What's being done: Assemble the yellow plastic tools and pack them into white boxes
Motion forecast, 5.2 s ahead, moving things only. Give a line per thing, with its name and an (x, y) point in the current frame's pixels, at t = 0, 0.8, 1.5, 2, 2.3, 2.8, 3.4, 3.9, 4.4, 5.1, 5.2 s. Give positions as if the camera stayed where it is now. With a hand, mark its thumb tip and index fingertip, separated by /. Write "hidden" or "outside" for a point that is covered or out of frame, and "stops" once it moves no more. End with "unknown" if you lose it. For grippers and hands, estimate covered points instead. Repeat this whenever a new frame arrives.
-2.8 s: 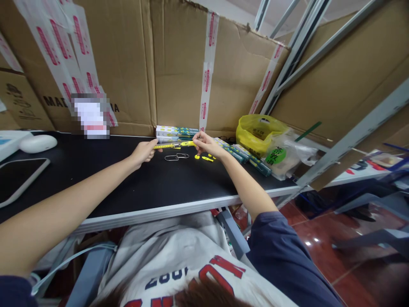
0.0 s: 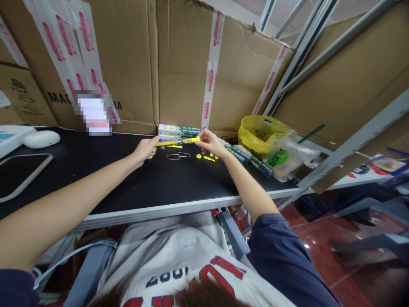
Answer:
left hand: (159, 137)/(162, 147) (161, 138)/(162, 148) (163, 138)/(164, 149) (162, 137)/(163, 148) (163, 137)/(164, 148) (170, 141)/(173, 149) (169, 139)/(172, 149) (170, 144)/(167, 143) stops
right hand: (194, 143)/(199, 139) (195, 139)/(202, 145) (193, 133)/(202, 150) (196, 130)/(199, 146) (196, 136)/(201, 142) (199, 133)/(204, 137) (197, 137)/(200, 137) (197, 142)/(198, 136) (196, 144)/(199, 137) (213, 154)/(210, 151) (213, 154)/(210, 153)

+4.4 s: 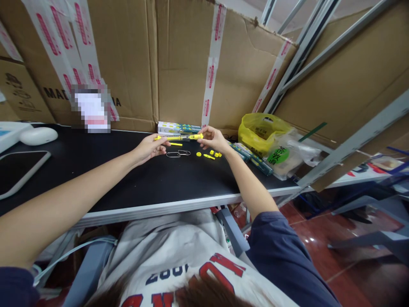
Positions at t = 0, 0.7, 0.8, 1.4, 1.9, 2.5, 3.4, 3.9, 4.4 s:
small yellow end cap: (212, 152) (212, 152) (212, 151) (203, 136) stops
right hand: (196, 141)/(199, 134) (213, 152)/(210, 149) (213, 152)/(210, 151) (201, 139)/(205, 135) (200, 139)/(204, 136) (200, 137)/(203, 136) (199, 134)/(204, 141) (198, 137)/(203, 139) (199, 133)/(203, 141)

